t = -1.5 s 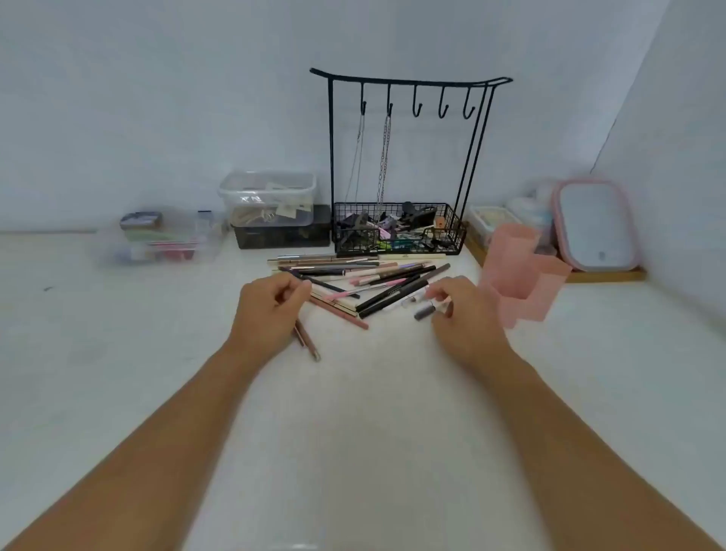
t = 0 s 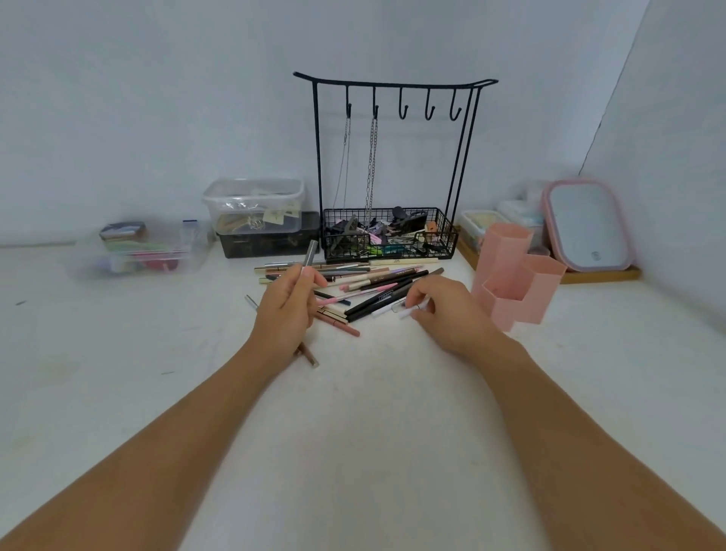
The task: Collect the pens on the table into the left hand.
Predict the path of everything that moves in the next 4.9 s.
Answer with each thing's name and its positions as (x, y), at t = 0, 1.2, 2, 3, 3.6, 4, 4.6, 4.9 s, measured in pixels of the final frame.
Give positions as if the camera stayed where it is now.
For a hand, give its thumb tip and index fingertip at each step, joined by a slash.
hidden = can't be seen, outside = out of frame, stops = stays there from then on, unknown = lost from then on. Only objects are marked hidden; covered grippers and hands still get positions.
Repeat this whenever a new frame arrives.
bunch of assorted pens: hidden (324, 278) (229, 264) (285, 253) (238, 258) (269, 253) (300, 263) (318, 272)
thin silver pen: (261, 312) (261, 312) (301, 284) (291, 247) (242, 251) (274, 244) (307, 251) hidden
light brown pen: (303, 347) (303, 347) (303, 347) (303, 347) (302, 320) (297, 283) (324, 296) (332, 295)
left hand: (305, 268)/(324, 287) (339, 285)/(344, 294) (244, 253)/(249, 276) (303, 258)/(295, 285) (262, 270)/(262, 285) (292, 252)/(310, 273) (329, 286)/(326, 299) (343, 299)/(352, 298)
right hand: (417, 309)/(410, 306) (352, 285)/(357, 267) (349, 299)/(345, 308) (335, 305)/(345, 295) (345, 326)/(352, 338) (340, 304)/(334, 312) (363, 278)/(359, 280) (365, 275)/(358, 275)

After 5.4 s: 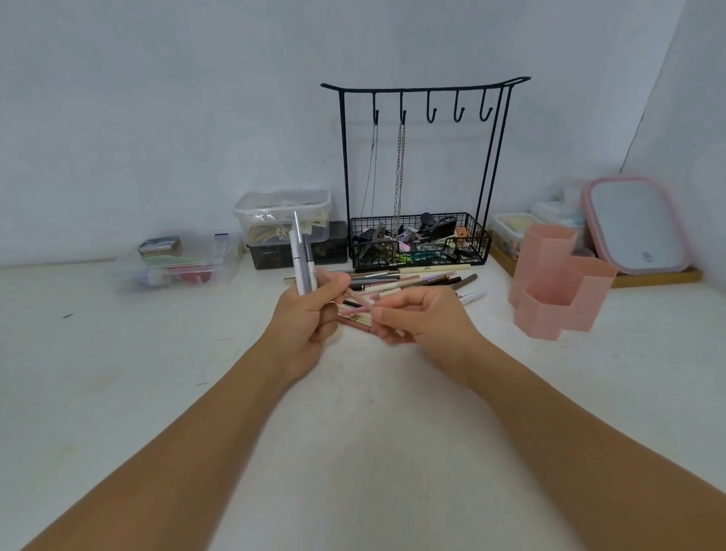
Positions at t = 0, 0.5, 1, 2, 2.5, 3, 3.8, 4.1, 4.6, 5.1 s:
bunch of assorted pens: (304, 267) (275, 266) (280, 266) (312, 266) (311, 266) (336, 275) (297, 272) (307, 270) (330, 273) (337, 277)
light brown pen: (352, 295) (297, 292) (292, 275) (319, 268) (317, 268) (343, 273) hidden hidden hidden hidden
white pen with pink cap: (378, 305) (378, 305) (378, 305) (378, 305) (381, 315) (376, 276) (308, 255) (319, 253) (338, 254) hidden
white pen with silver cap: (465, 299) (465, 299) (465, 299) (465, 299) (465, 299) (465, 299) (450, 301) (447, 306) (393, 284) (348, 285)
left hand: (349, 278)/(340, 286) (298, 261)/(305, 291) (305, 259)/(304, 293) (330, 272)/(329, 299) (332, 272)/(329, 299) (380, 321)/(368, 308) (330, 270)/(322, 297) (341, 265)/(333, 299) (378, 290)/(360, 307) (375, 287)/(369, 308)
right hand: (374, 317)/(374, 312) (377, 333)/(386, 328) (395, 306)/(393, 298) (392, 309)/(388, 301) (391, 309)/(389, 308) (371, 287)/(372, 288) (455, 307)/(439, 303) (441, 312)/(430, 311) (399, 279)/(394, 266) (400, 283)/(396, 276)

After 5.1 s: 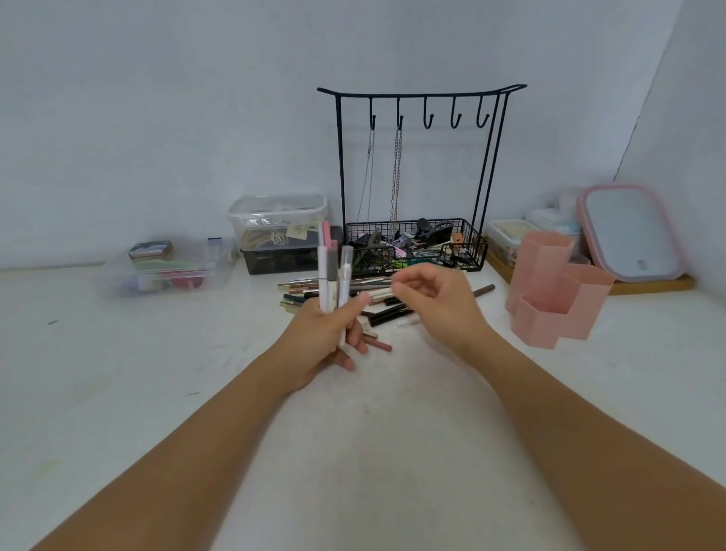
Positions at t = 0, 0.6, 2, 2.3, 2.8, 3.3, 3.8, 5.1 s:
bunch of assorted pens: (332, 284) (312, 279) (317, 276) (314, 276) (329, 278) (346, 283) (321, 281) (348, 284)
white pen with silver cap: (344, 292) (323, 286) hidden hidden hidden hidden hidden hidden
slim white pen: (413, 322) (421, 317) (327, 270) (323, 270) hidden hidden hidden hidden
gray-brown pen: (481, 292) (481, 292) (455, 304) (437, 306) (394, 283) (378, 284) (338, 275) (352, 277)
black pen: (396, 315) (396, 315) (396, 315) (396, 315) (396, 315) (404, 317) (410, 318) (377, 285)
left hand: (371, 294)/(365, 315) (352, 284)/(341, 312) (351, 286)/(330, 306) (349, 282)/(334, 308) (362, 291)/(370, 311) (379, 303)/(383, 323) (352, 294)/(359, 287) (376, 298)/(372, 325)
right hand: (397, 290)/(392, 283) (424, 315)/(417, 316) (467, 306)/(450, 287) (443, 306)/(432, 306) (407, 262)/(396, 267) (387, 281)/(381, 266) (424, 319)/(411, 307) (382, 280)/(376, 278)

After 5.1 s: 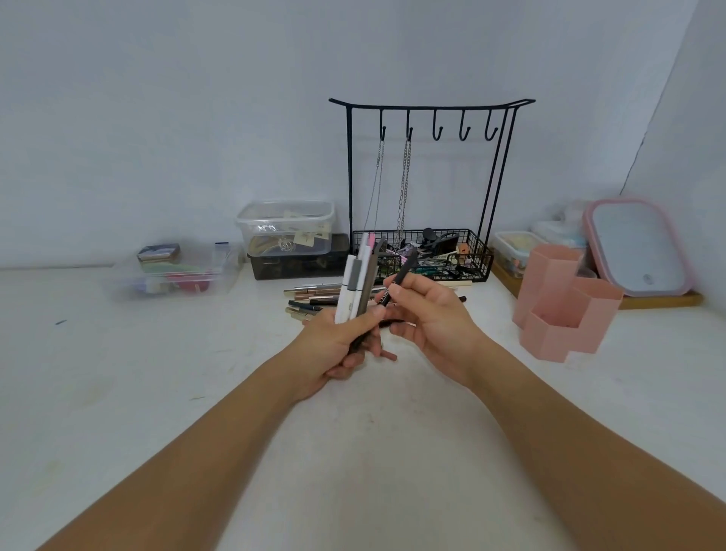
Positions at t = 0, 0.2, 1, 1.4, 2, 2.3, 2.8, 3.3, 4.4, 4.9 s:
bunch of assorted pens: (355, 292) (362, 295) (323, 290) (317, 285) (317, 284) (310, 281) (360, 299) (293, 276) (313, 281) (319, 283)
black pen: (388, 295) (386, 304) (342, 298) (326, 279) (328, 275) (321, 275) hidden hidden hidden hidden
black pen: (410, 319) (410, 319) (410, 319) (418, 322) (376, 292) (385, 297) (386, 292) (298, 261) hidden hidden
dark navy pen: (363, 319) (363, 319) (363, 319) (363, 319) (363, 319) (363, 319) (351, 316) (342, 313) (336, 269) (336, 283)
left hand: (384, 307)/(378, 334) (390, 315)/(383, 330) (351, 292)/(356, 291) (347, 284)/(341, 306) (350, 282)/(342, 309) (343, 282)/(336, 297) (388, 325)/(378, 332) (331, 284)/(320, 299) (362, 286)/(355, 295) (356, 285)/(356, 301)
right hand: (389, 289)/(383, 287) (395, 276)/(381, 288) (419, 319)/(407, 303) (423, 317)/(433, 323) (396, 289)/(385, 298) (388, 296)/(385, 294) (388, 278)/(385, 296) (345, 334)/(345, 330) (366, 319)/(368, 306) (426, 304)/(425, 292)

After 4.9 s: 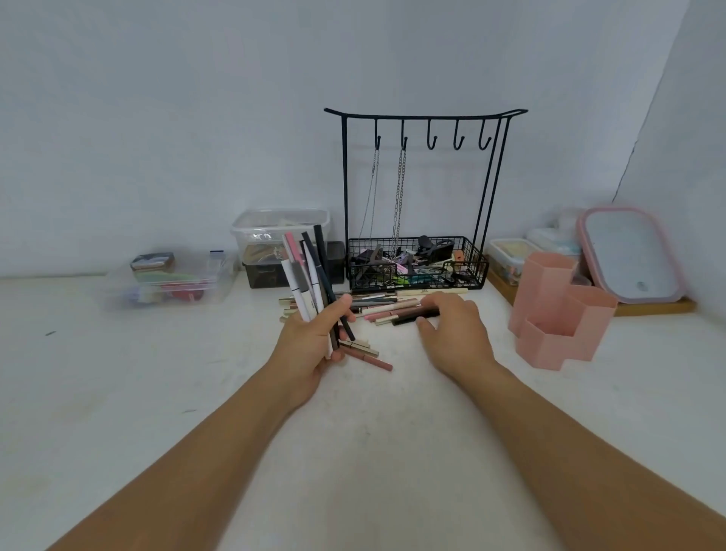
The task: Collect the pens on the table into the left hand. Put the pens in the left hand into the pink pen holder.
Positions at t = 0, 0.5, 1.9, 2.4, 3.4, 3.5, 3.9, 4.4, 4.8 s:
pink pen holder: (559, 311) (559, 311) (559, 311) (479, 318) (487, 326) (487, 326) (487, 326) (483, 326) (506, 304)
bunch of assorted pens: (314, 292) (324, 292) (346, 300) (367, 313) (587, 256) (606, 263) (540, 279) (527, 291) (544, 271)
dark navy pen: (331, 293) (342, 281) hidden hidden hidden hidden hidden hidden hidden
black pen: (422, 315) (426, 322) (384, 323) hidden hidden hidden hidden hidden hidden
left hand: (351, 295)/(351, 310) (358, 295)/(352, 319) (387, 319)/(369, 334) (407, 344)/(386, 353) (381, 318)/(381, 339) (381, 320)/(379, 337) (380, 321)/(380, 336) stops
right hand: (421, 312)/(421, 300) (429, 319)/(425, 317) (469, 265)/(504, 282) (473, 331)/(471, 334) (569, 202)/(571, 220) (600, 212)/(599, 229) (507, 257)/(516, 265) (476, 341)/(483, 304) (517, 299)/(550, 283)

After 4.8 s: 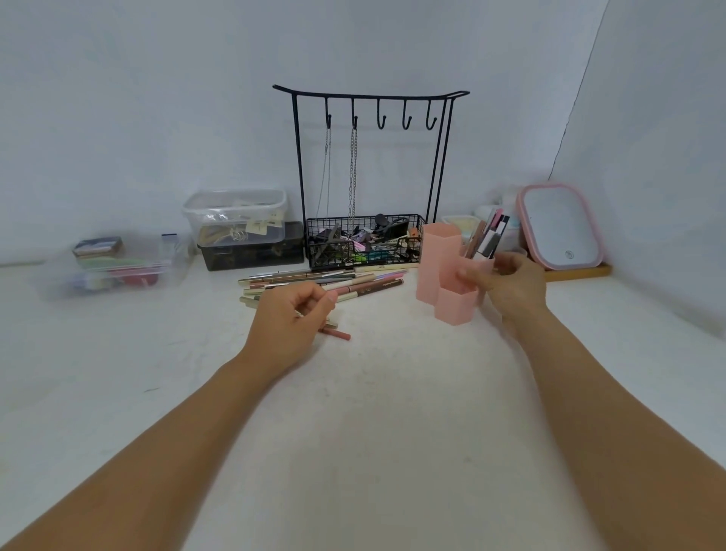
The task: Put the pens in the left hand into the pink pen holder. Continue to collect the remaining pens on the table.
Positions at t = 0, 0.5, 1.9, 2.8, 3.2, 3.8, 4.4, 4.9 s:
brown pen with gold cap: (370, 290) (370, 290) (285, 254) (253, 260) (262, 260) (275, 258) (214, 258) (240, 252)
dusty pink pen: (360, 286) (360, 286) hidden (350, 287) (350, 291) (291, 257) (206, 260) (232, 253)
cream pen with gray cap: (302, 311) (302, 311) (302, 311) (302, 311) (302, 311) (302, 311) (286, 308) (275, 239)
left hand: (332, 293)/(334, 305) (318, 281)/(320, 301) (304, 284)/(305, 278) (265, 261)/(268, 289) (283, 273)/(280, 288) (295, 279)/(295, 283) (230, 267)/(244, 270) (270, 251)/(267, 270)
right hand: (462, 268)/(491, 253) (478, 245)/(491, 228) (288, 246)/(286, 251) (359, 290)/(354, 286) (361, 292)/(364, 295) (292, 267)/(291, 272) (311, 311)/(323, 315) (295, 266)/(290, 273)

